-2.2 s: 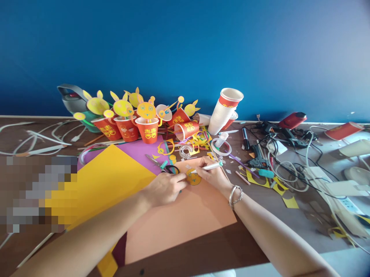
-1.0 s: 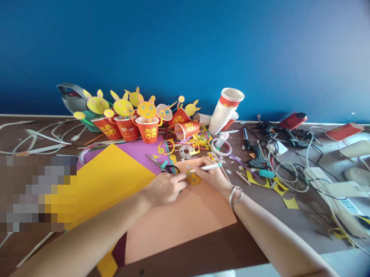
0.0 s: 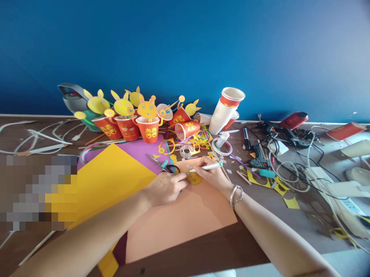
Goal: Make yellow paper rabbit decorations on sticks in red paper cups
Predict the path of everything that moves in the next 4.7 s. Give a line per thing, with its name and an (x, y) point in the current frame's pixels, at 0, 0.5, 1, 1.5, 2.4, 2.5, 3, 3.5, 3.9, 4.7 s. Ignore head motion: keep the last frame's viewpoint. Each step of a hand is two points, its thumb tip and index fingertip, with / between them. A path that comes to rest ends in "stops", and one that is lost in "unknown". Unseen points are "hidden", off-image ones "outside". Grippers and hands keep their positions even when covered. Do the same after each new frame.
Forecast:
white marker with teal end: (208, 167) (206, 168) (213, 163) (212, 165) (208, 166) (210, 165) (208, 167) (214, 163) (216, 162) (216, 165)
right hand: (195, 166)/(201, 170) (193, 168)/(200, 172) (201, 159)/(205, 164) (200, 162)/(205, 166) (196, 165)/(202, 169) (199, 164)/(204, 168) (198, 166)/(205, 170) (201, 159)/(206, 163) (204, 156)/(204, 161) (203, 160)/(205, 166)

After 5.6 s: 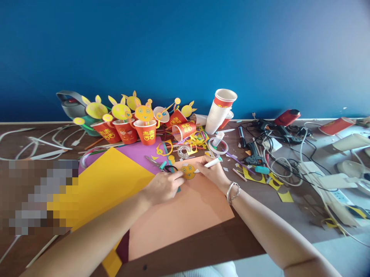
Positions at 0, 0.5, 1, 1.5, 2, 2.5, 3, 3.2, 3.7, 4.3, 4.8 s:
white marker with teal end: (209, 165) (209, 165) (210, 165) (209, 165) (214, 165) (205, 170) (204, 171) (205, 169) (204, 170) (208, 167) (205, 170)
right hand: (196, 163)/(201, 169) (196, 165)/(203, 169) (196, 163)/(203, 168) (196, 164)/(202, 169) (201, 160)/(206, 167) (191, 170)/(199, 172) (189, 171)/(198, 174) (190, 169)/(199, 172) (190, 170)/(198, 173) (193, 164)/(201, 169) (191, 170)/(199, 174)

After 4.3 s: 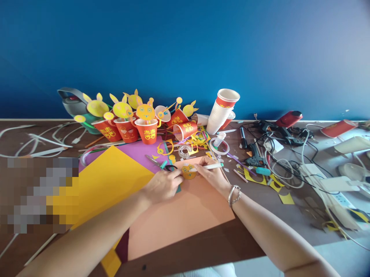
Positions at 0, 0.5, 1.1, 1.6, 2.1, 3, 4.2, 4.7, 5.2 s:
white marker with teal end: (209, 167) (206, 170) (206, 170) (211, 164) (215, 163) (208, 173) (172, 162) (174, 159) (179, 160)
left hand: (176, 180)/(182, 183) (176, 180)/(182, 182) (176, 180)/(182, 183) (175, 180)/(183, 183) (175, 177)/(182, 179) (162, 168)/(170, 167) (156, 163)/(161, 155) (156, 163)/(161, 155) (154, 162)/(158, 153)
right hand: (194, 164)/(202, 169) (192, 170)/(200, 174) (191, 170)/(200, 173) (199, 160)/(206, 166) (207, 154)/(202, 160) (200, 163)/(193, 158) (176, 166)/(168, 158) (177, 163)/(167, 151) (184, 162)/(171, 150)

